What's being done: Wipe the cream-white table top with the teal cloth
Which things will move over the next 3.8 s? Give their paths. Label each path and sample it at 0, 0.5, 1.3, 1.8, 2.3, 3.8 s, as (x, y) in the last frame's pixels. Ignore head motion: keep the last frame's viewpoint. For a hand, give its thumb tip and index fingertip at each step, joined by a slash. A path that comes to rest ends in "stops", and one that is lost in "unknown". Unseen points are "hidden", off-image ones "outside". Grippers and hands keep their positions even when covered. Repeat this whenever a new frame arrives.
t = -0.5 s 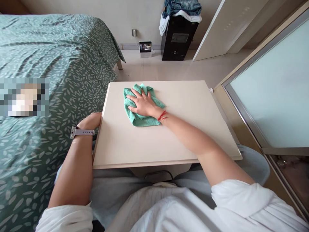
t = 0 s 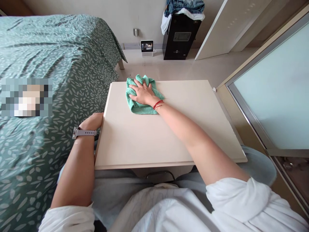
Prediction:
teal cleaning cloth: (142, 96) (144, 101) (141, 155) (136, 101) (137, 93) (130, 97)
right hand: (131, 96)/(128, 86) (132, 102)/(128, 91) (138, 169)/(125, 173) (128, 105)/(119, 97) (127, 94)/(122, 86) (120, 100)/(115, 92)

